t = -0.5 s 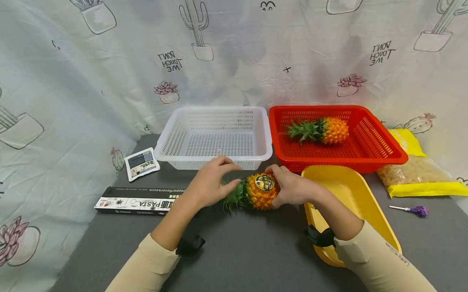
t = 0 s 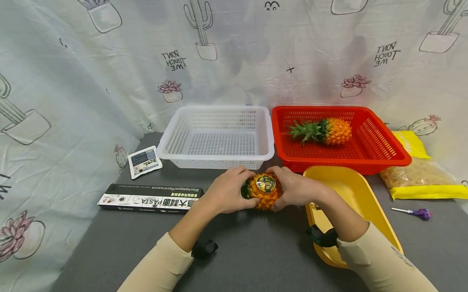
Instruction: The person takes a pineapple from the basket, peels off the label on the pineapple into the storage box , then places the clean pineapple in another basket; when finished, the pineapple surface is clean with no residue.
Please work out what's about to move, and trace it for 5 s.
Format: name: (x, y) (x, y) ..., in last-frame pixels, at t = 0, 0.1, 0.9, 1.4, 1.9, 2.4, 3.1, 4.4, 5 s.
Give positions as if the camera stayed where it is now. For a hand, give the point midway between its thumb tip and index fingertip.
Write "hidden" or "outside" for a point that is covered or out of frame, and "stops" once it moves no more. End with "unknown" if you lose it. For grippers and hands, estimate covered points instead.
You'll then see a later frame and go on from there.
round black and yellow label sticker: (265, 184) (265, 183) (266, 183) (276, 176) (304, 184) (331, 195) (338, 197) stops
right hand: (267, 189) (267, 183) (266, 178) (273, 172) (301, 177) (332, 189) (338, 191) (289, 172) (264, 180)

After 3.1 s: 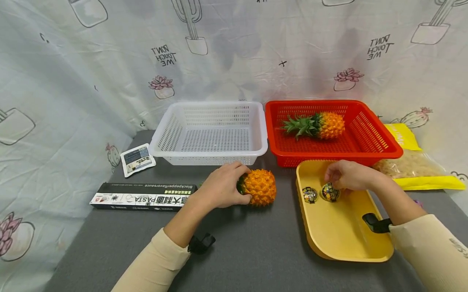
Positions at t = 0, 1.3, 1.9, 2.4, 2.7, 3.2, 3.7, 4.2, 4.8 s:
small orange pineapple with green crown: (249, 187) (248, 187) (248, 186) (247, 184) (247, 185) (251, 192) (259, 191) (277, 168) (309, 141)
left hand: (249, 186) (249, 185) (249, 185) (247, 182) (243, 176) (225, 157) stops
right hand: (330, 186) (281, 168) (257, 177) (252, 183) (253, 184) (260, 190) (270, 192) (291, 168) (322, 141)

